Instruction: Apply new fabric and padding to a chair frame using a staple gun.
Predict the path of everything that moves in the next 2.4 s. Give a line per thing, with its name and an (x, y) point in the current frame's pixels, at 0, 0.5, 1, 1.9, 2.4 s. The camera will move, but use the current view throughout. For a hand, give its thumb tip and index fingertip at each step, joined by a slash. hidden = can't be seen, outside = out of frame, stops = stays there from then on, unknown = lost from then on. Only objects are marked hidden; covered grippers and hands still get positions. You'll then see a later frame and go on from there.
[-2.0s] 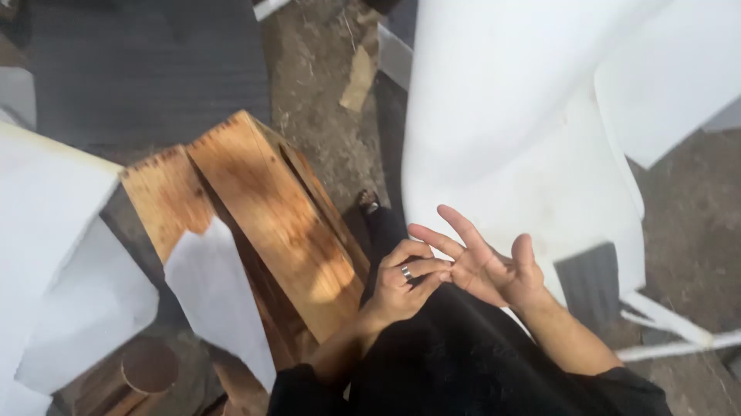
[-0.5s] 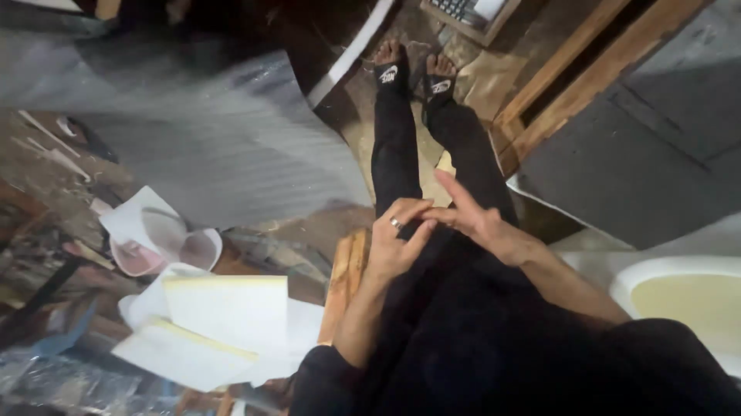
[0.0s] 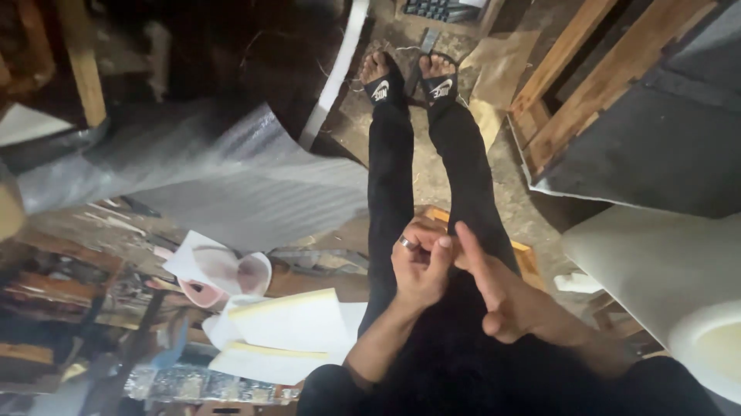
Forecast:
left hand: (446, 238)/(441, 242) (448, 25)/(448, 23) outside (477, 348)/(515, 329) (484, 283)/(499, 271)
right hand: (497, 326)/(470, 223) (526, 155)/(532, 134) (566, 177)/(559, 151) outside outside

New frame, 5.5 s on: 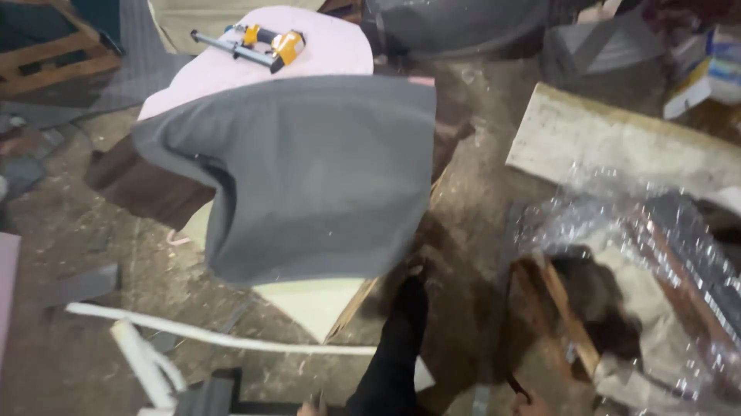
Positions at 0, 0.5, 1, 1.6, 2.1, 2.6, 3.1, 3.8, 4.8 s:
long black knife: (519, 388) (543, 206) (566, 33) outside outside outside outside outside (358, 33)
silver strip of staples: hidden (384, 128) (363, 75) (326, 79) (320, 71) (327, 55) stops
left hand: (329, 395)/(321, 395) (390, 118)/(383, 119) (372, 61)/(361, 58) (335, 61)/(333, 66) (327, 36)/(324, 42) (333, 15)/(332, 19) outside (366, 31)/(389, 36) (358, 47)/(362, 53)

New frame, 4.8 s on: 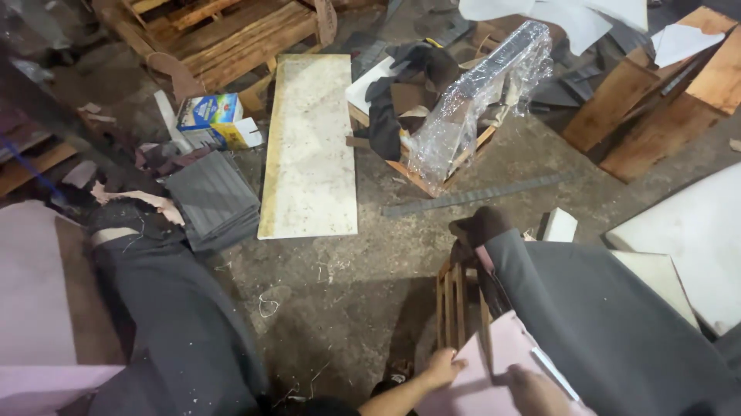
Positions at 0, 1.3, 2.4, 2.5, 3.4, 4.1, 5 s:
long black knife: (487, 352) outside outside outside hidden hidden outside
triangular pink foam piece: (461, 387) outside outside outside outside outside outside
left hand: (469, 363)/(459, 361) outside/(409, 410) outside outside outside outside outside
right hand: (513, 376)/(507, 373) outside outside outside outside outside outside

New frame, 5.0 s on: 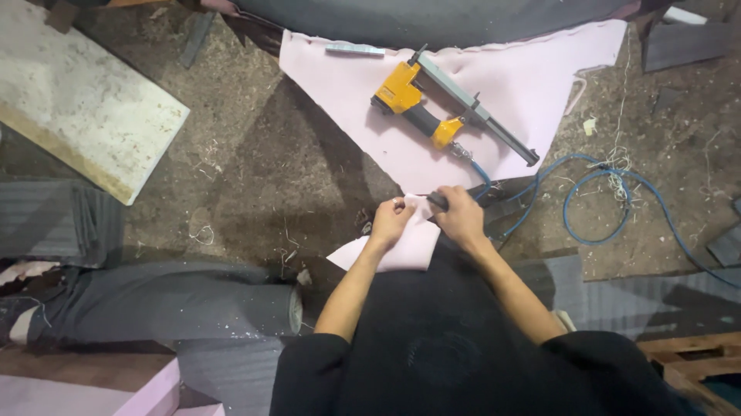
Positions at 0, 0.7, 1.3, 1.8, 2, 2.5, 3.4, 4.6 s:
yellow pneumatic staple gun with blue hose: (424, 106) (421, 104) (474, 212) (460, 210) (458, 210) (476, 209) (573, 180) (626, 116)
long black knife: (438, 201) (490, 119) hidden hidden hidden hidden hidden hidden
triangular pink foam piece: (396, 243) (404, 243) (411, 242) (404, 247) (405, 248) (407, 245) (405, 231) (426, 121)
left hand: (414, 206)/(414, 209) (413, 200)/(410, 209) (415, 196)/(410, 206) (415, 207)/(412, 203) (416, 205)/(414, 207) (414, 201)/(414, 209) (418, 205)/(406, 204) (379, 52)/(372, 29)
right hand: (432, 207)/(439, 189) (418, 138)/(422, 93) (483, 232)/(473, 225) (460, 229)/(466, 230) (457, 230)/(465, 225) (474, 228)/(476, 232) (557, 196)/(560, 175) (610, 121)/(617, 103)

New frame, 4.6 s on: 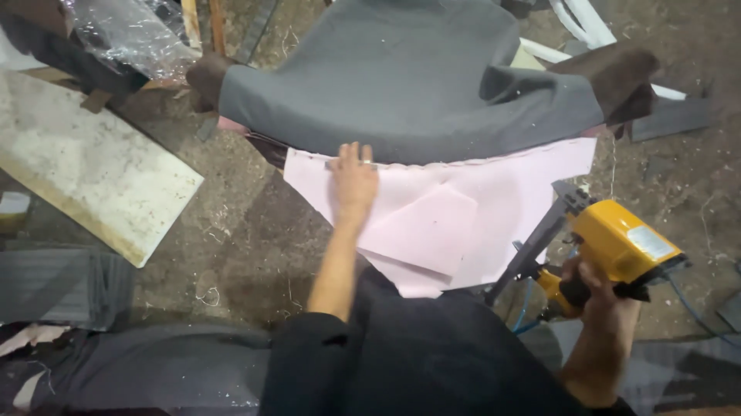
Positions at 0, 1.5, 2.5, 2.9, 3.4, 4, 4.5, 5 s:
yellow pneumatic staple gun with blue hose: (596, 254) (642, 258) (653, 268) (669, 276) (560, 264) (463, 315) (455, 307) (486, 286)
silver strip of staples: (345, 163) (588, 290) hidden hidden hidden hidden hidden hidden
left hand: (373, 167)/(367, 147) (568, 334)/(574, 249) (473, 348)/(494, 255) (470, 362)/(487, 268) (420, 292)/(417, 287) (413, 291)/(409, 286) (394, 288)/(387, 283) (414, 298)/(397, 271)
right hand: (581, 262)/(587, 242) (670, 280)/(636, 235) (667, 296)/(616, 257) (675, 316)/(619, 290) (556, 295)/(540, 281) (477, 329)/(462, 300) (470, 323)/(457, 300) (486, 304)/(487, 293)

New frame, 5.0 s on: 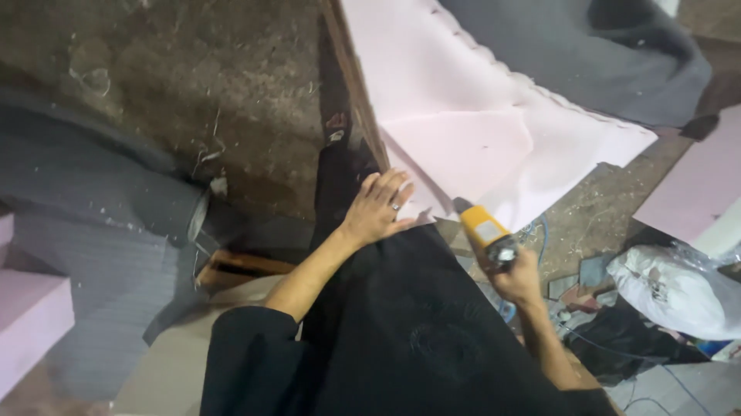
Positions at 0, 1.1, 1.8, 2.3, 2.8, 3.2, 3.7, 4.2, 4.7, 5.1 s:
yellow pneumatic staple gun with blue hose: (486, 236) (509, 87) (502, 136) stops
long black knife: hidden (621, 93) (492, 299) (462, 263) (520, 214) (563, 204) (600, 208) (709, 233) outside (697, 190)
triangular pink foam piece: (457, 156) (423, 185) (447, 210) (459, 183) (456, 182) (460, 221) (465, 238) (483, 242) (527, 177) (510, 189)
pink foam offcut: hidden hidden hidden (503, 192) (517, 186) (515, 199) (515, 209) (536, 219) (556, 170) (556, 178)
left hand: (413, 220)/(411, 186) (420, 210)/(395, 195) (491, 227)/(471, 224) (489, 209)/(485, 201) (486, 199)/(488, 197) (487, 221)/(489, 220) (493, 234)/(497, 234) (512, 248)/(506, 248) (613, 157)/(601, 154) (543, 176)/(534, 181)
right hand: (481, 254)/(485, 244) (511, 107)/(524, 91) (504, 298)/(493, 299) (473, 265)/(462, 258) (517, 221)/(512, 212) (562, 213)/(557, 203) (599, 214)/(589, 204) (724, 234)/(713, 226) outside (735, 179)/(711, 180)

